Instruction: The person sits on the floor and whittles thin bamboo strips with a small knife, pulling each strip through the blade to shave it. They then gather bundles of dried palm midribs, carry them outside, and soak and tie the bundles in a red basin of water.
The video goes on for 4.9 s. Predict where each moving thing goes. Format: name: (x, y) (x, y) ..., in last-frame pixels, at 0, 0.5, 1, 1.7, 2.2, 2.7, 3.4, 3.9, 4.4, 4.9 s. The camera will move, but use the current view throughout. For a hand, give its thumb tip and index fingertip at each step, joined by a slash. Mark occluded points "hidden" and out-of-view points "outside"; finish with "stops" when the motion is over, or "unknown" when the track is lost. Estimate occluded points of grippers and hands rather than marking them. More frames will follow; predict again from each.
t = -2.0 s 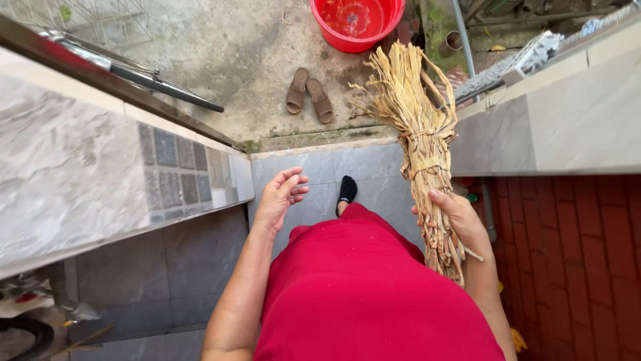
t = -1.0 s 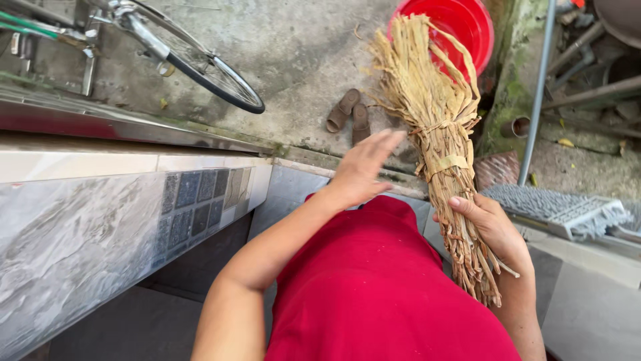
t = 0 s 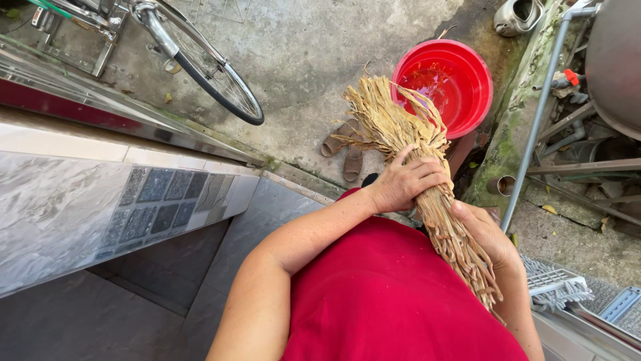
bundle of dried palm strips: (431, 191) (414, 149) (398, 114) (403, 77) (444, 32) (477, 54) (532, 31) (436, 17) stops
left hand: (425, 191)/(447, 178) (409, 153)/(415, 122) (386, 104)/(387, 62) (369, 30)/outside (306, 67)/(306, 50) (316, 69)/(318, 57) (337, 35)/(341, 28) (352, 9)/(356, 4) (339, 5)/(343, 2) outside
right hand: (453, 202)/(433, 208) (517, 230)/(505, 223) (422, 143)/(426, 128) (371, 54)/(374, 31) outside (454, 4)/outside outside outside outside (397, 29)/(403, 33)

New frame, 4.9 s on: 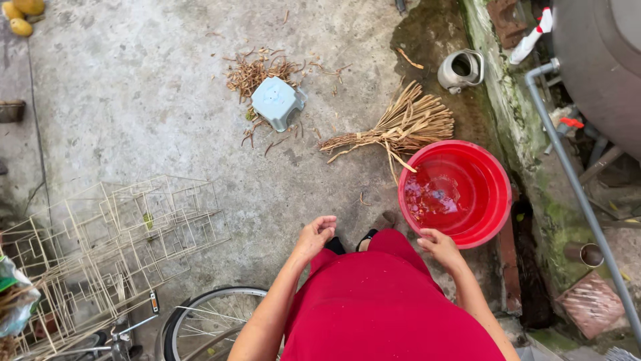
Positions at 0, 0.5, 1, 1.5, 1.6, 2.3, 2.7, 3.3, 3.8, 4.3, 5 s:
red plastic basin: (455, 194) (455, 194) (455, 194) (455, 194) (455, 194) (455, 194) (459, 205) (456, 216) stops
light blue plastic stool: (276, 102) (276, 102) (276, 102) (276, 102) (276, 102) (276, 102) (276, 102) (276, 102) (284, 106) (312, 157) (351, 225)
left hand: (334, 229)/(337, 217) (369, 221)/(374, 211) (362, 191)/(367, 185) (339, 155)/(344, 154) (342, 169)/(345, 168) (366, 189)/(367, 186) (397, 163)/(400, 159) (332, 103)/(331, 93) (292, 126)/(289, 106) (298, 161)/(294, 151) (316, 163)/(313, 147)
right hand: (416, 236)/(417, 225) (456, 230)/(458, 221) (449, 221)/(451, 216) (419, 208)/(421, 206) (405, 215)/(407, 213) (386, 207)/(405, 204) (387, 209)/(400, 206) (385, 220)/(400, 213) (385, 220)/(399, 216) (384, 215)/(400, 209) (382, 207)/(399, 203)

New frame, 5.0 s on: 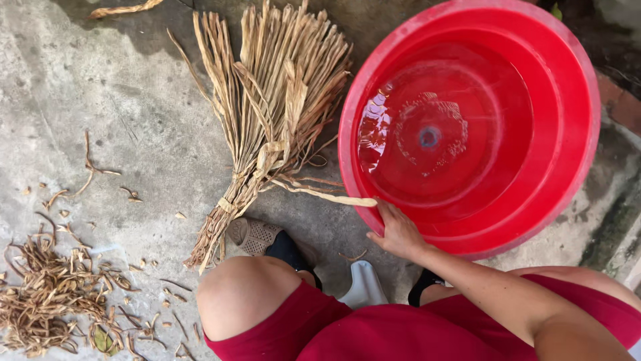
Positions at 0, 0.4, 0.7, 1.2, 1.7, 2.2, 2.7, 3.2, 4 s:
bundle of dried palm strips: (265, 140) (265, 140) (262, 158) (159, 158) (124, 270) (363, 177) (382, 183) (395, 177) (398, 172)
red plastic basin: (467, 128) (465, 133) (464, 134) (463, 124) (460, 141) stops
left hand: (231, 275)/(203, 263) (230, 230)/(190, 214) (246, 208)/(214, 184) (110, 184)/(71, 178) outside (303, 178)/(337, 153) (340, 183)/(348, 164) (354, 160)/(356, 151) (373, 125)/(384, 111)
right hand: (368, 233)/(379, 195) (365, 222)/(374, 186) (363, 220)/(370, 181) (357, 213)/(367, 175) (363, 194)/(382, 157) (426, 196)/(456, 178) (404, 164)/(440, 127) (381, 159)/(403, 142) (389, 165)/(399, 156)

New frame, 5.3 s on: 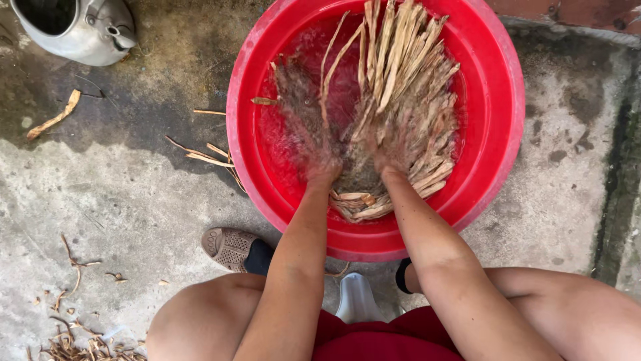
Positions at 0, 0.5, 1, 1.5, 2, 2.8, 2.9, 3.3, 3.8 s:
bundle of dried palm strips: (363, 160) (362, 169) (346, 177) (363, 163) (414, 96) (387, 119) (378, 126) (376, 135) (376, 139)
left hand: (336, 158)/(324, 126) (307, 119)/(291, 122) (312, 118)/(295, 103) (353, 116)/(330, 71) (233, 95)/(164, 59) (372, 137)/(324, 89) (385, 149)/(322, 75) (352, 148)/(342, 104) (349, 139)/(348, 98)
right hand: (365, 136)/(390, 112) (363, 136)/(384, 131) (372, 123)/(381, 108) (345, 144)/(353, 81) (458, 37)/(456, 1) (391, 72)/(413, 33) (370, 82)/(398, 41) (378, 89)/(395, 45) (353, 153)/(398, 62)

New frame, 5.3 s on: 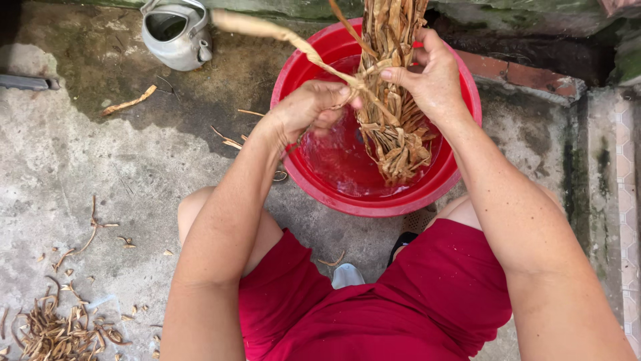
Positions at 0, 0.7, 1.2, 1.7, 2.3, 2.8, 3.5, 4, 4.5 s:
bundle of dried palm strips: (389, 90) (383, 89) (380, 89) (377, 93) (362, 96) (368, 96) (362, 93) (359, 87) (328, 88)
long dried palm binding strip: (369, 72) (362, 78) (352, 78) (351, 86) (338, 109) (362, 88) (404, 71) (458, 59) (474, 63)
left hand: (347, 89)/(353, 108) (341, 77)/(327, 88) (340, 76)/(328, 92) (354, 86)/(335, 90) (311, 76)/(304, 70) (364, 108)/(355, 77) (366, 90)/(360, 74) (364, 95)/(356, 67) (334, 87)/(327, 63)
right hand: (382, 75)/(405, 34) (375, 81)/(397, 41) (373, 83)/(394, 43) (371, 87)/(389, 46) (363, 107)/(369, 61) (375, 82)/(378, 57) (382, 67)/(388, 57) (414, 46)/(419, 43) (551, 5)/(541, 9)

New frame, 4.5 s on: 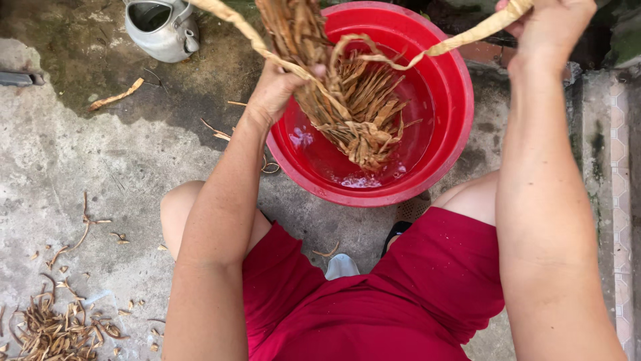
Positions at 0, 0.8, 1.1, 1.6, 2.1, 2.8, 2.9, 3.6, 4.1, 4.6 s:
bundle of dried palm strips: (316, 75) (267, 54) (300, 65) (325, 62) (269, 59) (292, 67) (302, 71) (291, 64) (307, 67) (308, 71)
smaller bundle of dried palm strips: hidden hidden hidden (352, 100) (417, 57) (418, 72) stops
long dried palm binding strip: (456, 42) (359, 175) (359, 175) (359, 175) (359, 175) hidden hidden hidden hidden hidden
left hand: (321, 75)/(314, 50) (204, 8)/(211, 6) (269, 15)/(265, 17) (323, 69)/(321, 17) (237, 9)/(251, 9) (272, 20)/(298, 17) (291, 28)/(313, 20) (275, 14)/(293, 30) (301, 22)/(311, 29) (317, 32)/(318, 34)
right hand: outside (393, 95)/(401, 65) (332, 126)/(352, 27) (348, 98)/(359, 18) (430, 26)/outside (345, 69)/(346, 53) (327, 78)/(335, 63) (348, 67)/(355, 54) (342, 73)/(356, 61) (355, 61)/(354, 76)

